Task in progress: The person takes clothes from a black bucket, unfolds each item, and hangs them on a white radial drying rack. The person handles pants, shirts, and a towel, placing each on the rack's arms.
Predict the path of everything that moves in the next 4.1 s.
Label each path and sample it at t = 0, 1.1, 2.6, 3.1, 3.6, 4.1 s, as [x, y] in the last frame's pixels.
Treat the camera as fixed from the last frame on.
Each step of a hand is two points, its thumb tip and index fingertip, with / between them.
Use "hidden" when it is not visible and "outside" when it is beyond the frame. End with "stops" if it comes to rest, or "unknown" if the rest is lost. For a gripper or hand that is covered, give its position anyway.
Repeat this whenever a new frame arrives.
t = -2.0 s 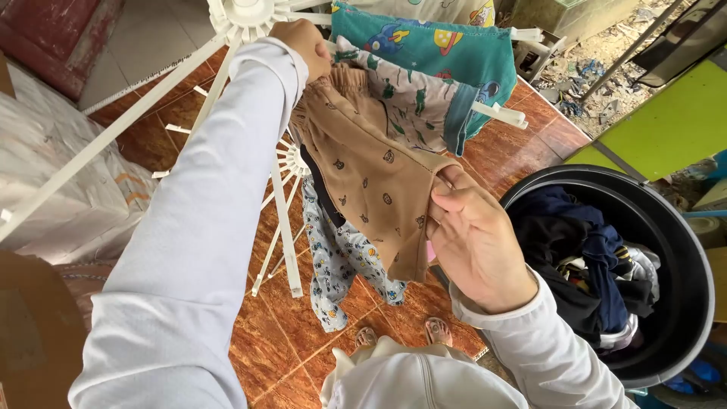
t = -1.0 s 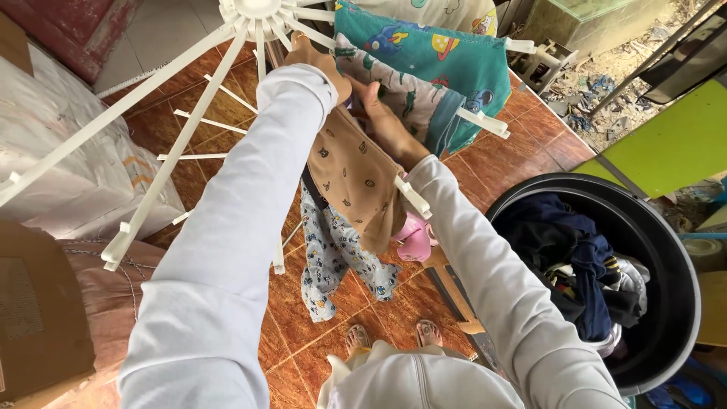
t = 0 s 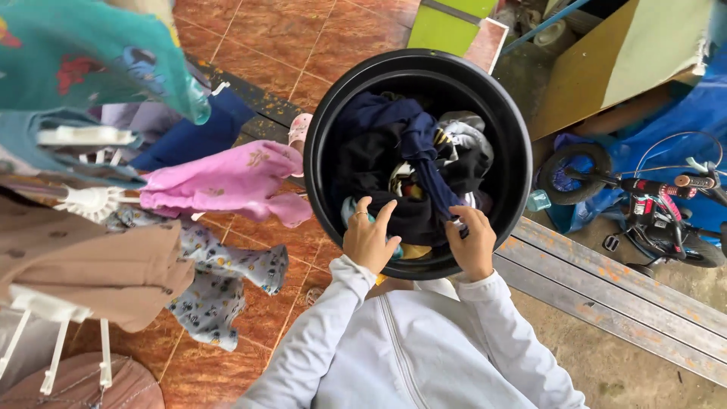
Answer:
navy pants with white dog print: [425, 159] [426, 157] [493, 144] [188, 305] outside outside
left hand: [396, 238]/[391, 203] [409, 226]/[402, 193] [457, 133]/[486, 29] outside outside outside
right hand: [451, 222]/[451, 210] [447, 171]/[451, 170] [474, 125]/[502, 77] [326, 191]/[275, 145] outside outside

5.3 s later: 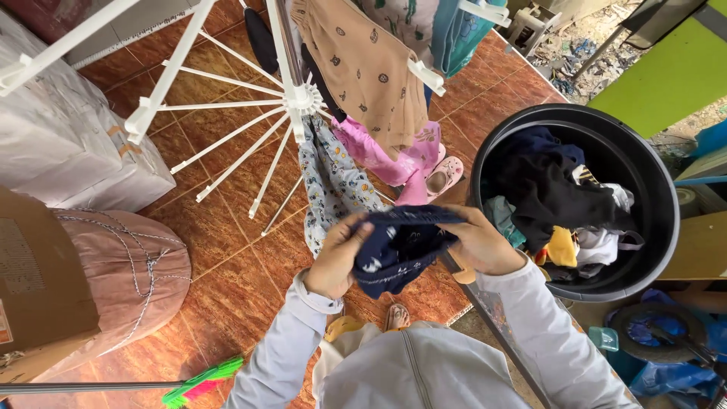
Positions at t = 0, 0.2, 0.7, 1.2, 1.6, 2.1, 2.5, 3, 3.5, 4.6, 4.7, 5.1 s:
navy pants with white dog print: [400, 248] [388, 260] [370, 266] [362, 244] [367, 251] [367, 251] [366, 265] [366, 259] [369, 257] [373, 269] [375, 270] [378, 260]
left hand: [374, 221]/[384, 221] [371, 250]/[374, 251] [354, 238]/[348, 237] [349, 233]/[342, 232] [364, 255]/[354, 251] [361, 237]/[360, 241] [348, 245]/[349, 245] [353, 250]/[353, 253] [353, 270]/[348, 260] [367, 244]/[369, 243] [375, 280]/[370, 254] [369, 247]/[362, 226]
right hand: [429, 223]/[424, 218] [407, 243]/[400, 231] [379, 253]/[373, 241] [372, 237]/[367, 227] [387, 244]/[378, 228] [391, 235]/[389, 220] [369, 256]/[379, 245] [366, 260]/[372, 248] [386, 248]/[380, 233] [385, 271]/[378, 251] [386, 275]/[378, 259] [379, 270]/[371, 249]

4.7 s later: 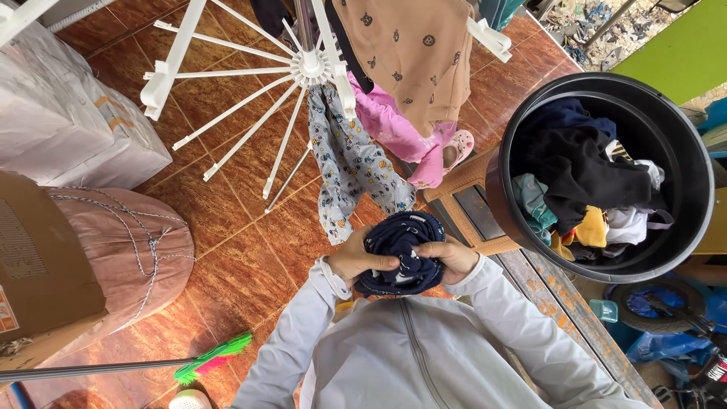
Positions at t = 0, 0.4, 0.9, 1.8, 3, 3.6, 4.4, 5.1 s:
navy pants with white dog print: [401, 253] [407, 243] [408, 251] [417, 237] [413, 254] [422, 238] [419, 245] [376, 214]
left hand: [405, 265]/[395, 237] [396, 230]/[387, 207] [405, 226]/[397, 201] [380, 215]/[386, 224] [385, 253]/[393, 221] [396, 253]/[401, 251] [407, 245]/[404, 247] [243, 204]/[230, 199]
right hand: [412, 258]/[403, 241] [411, 255]/[400, 232] [417, 267]/[405, 240] [400, 247]/[403, 213] [432, 267]/[407, 244] [447, 274]/[422, 251] [421, 276]/[406, 261] [458, 198]/[456, 203]

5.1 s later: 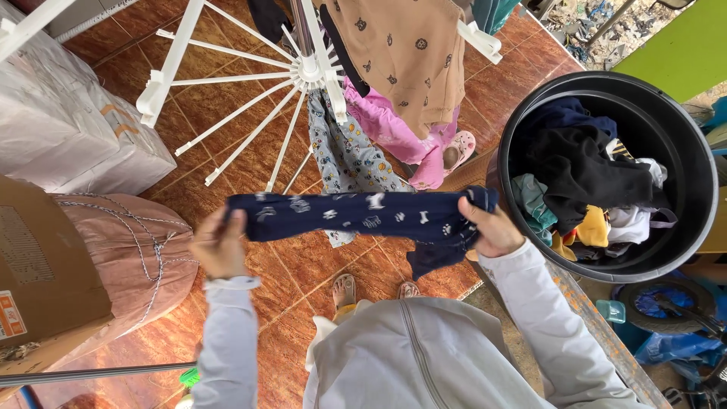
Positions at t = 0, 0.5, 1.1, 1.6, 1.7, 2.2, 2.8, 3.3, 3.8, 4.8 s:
navy pants with white dog print: [375, 218] [368, 229] [409, 251] [395, 239] [394, 235] [389, 245] [376, 245] [383, 243] [393, 250] [387, 244]
left hand: [243, 210]/[231, 204] [234, 225]/[222, 214] [404, 251]/[403, 241] [391, 240]/[384, 229] [376, 232]/[374, 224] [379, 228]/[374, 230] [358, 222]/[365, 224] [362, 222]/[367, 227] [385, 228]/[370, 229] [385, 237]/[374, 229]
right hand: [456, 202]/[454, 206] [431, 214]/[428, 208] [440, 223]/[446, 193] [410, 253]/[416, 230] [407, 234]/[416, 217] [401, 245]/[403, 230] [388, 251]/[393, 233] [397, 241]/[397, 224] [405, 230]/[405, 220] [401, 233]/[405, 217]

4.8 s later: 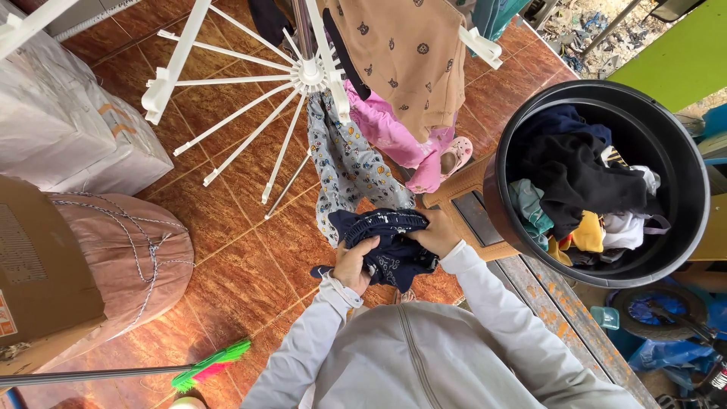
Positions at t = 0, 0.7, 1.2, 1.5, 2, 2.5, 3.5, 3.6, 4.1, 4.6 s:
navy pants with white dog print: [384, 244] [384, 250] [387, 253] [396, 252] [399, 251] [408, 247] [413, 246] [410, 243] [413, 252] [363, 232]
left hand: [383, 237]/[372, 230] [380, 235]/[369, 238] [378, 242]/[376, 238] [394, 249]/[383, 239] [393, 244]/[389, 227] [367, 219]/[372, 225] [406, 247]/[387, 227] [393, 234]/[390, 233] [390, 241]/[389, 231] [204, 212]/[205, 226]
right hand: [398, 234]/[402, 218] [402, 229]/[402, 212] [393, 241]/[400, 230] [413, 235]/[406, 224] [418, 280]/[401, 247] [416, 249]/[401, 234] [419, 267]/[403, 229] [403, 244]/[400, 229] [416, 244]/[399, 235] [451, 203]/[452, 207]

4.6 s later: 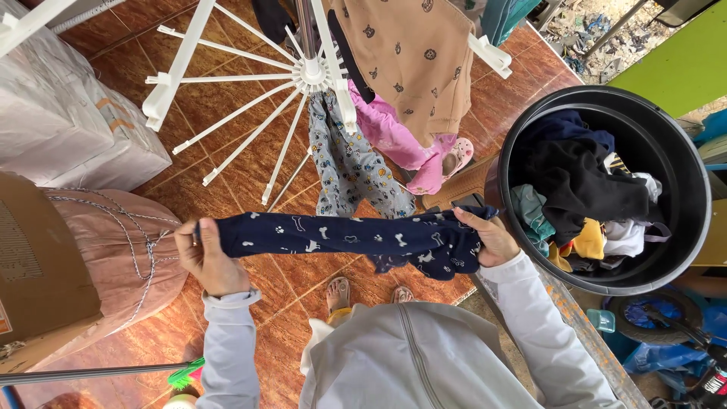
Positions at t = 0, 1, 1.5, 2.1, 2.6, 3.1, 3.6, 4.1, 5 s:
navy pants with white dog print: [363, 239] [438, 245] [443, 222] [414, 271] [427, 204] [458, 235] [393, 259] [394, 233] [327, 89]
left hand: [203, 216]/[203, 230] [424, 295]/[436, 261] [372, 283]/[358, 285] [431, 266]/[394, 213] [310, 221]/[309, 241] [330, 209]/[372, 247] [398, 237]/[391, 226] [413, 235]/[462, 193] outside
right hand: [452, 210]/[453, 214] [450, 223]/[459, 225] [547, 170]/[524, 173] [447, 214]/[435, 228] [499, 193]/[521, 156] [618, 168]/[605, 142] [425, 325]/[404, 298] [397, 267]/[374, 236] [375, 136]/[383, 147]

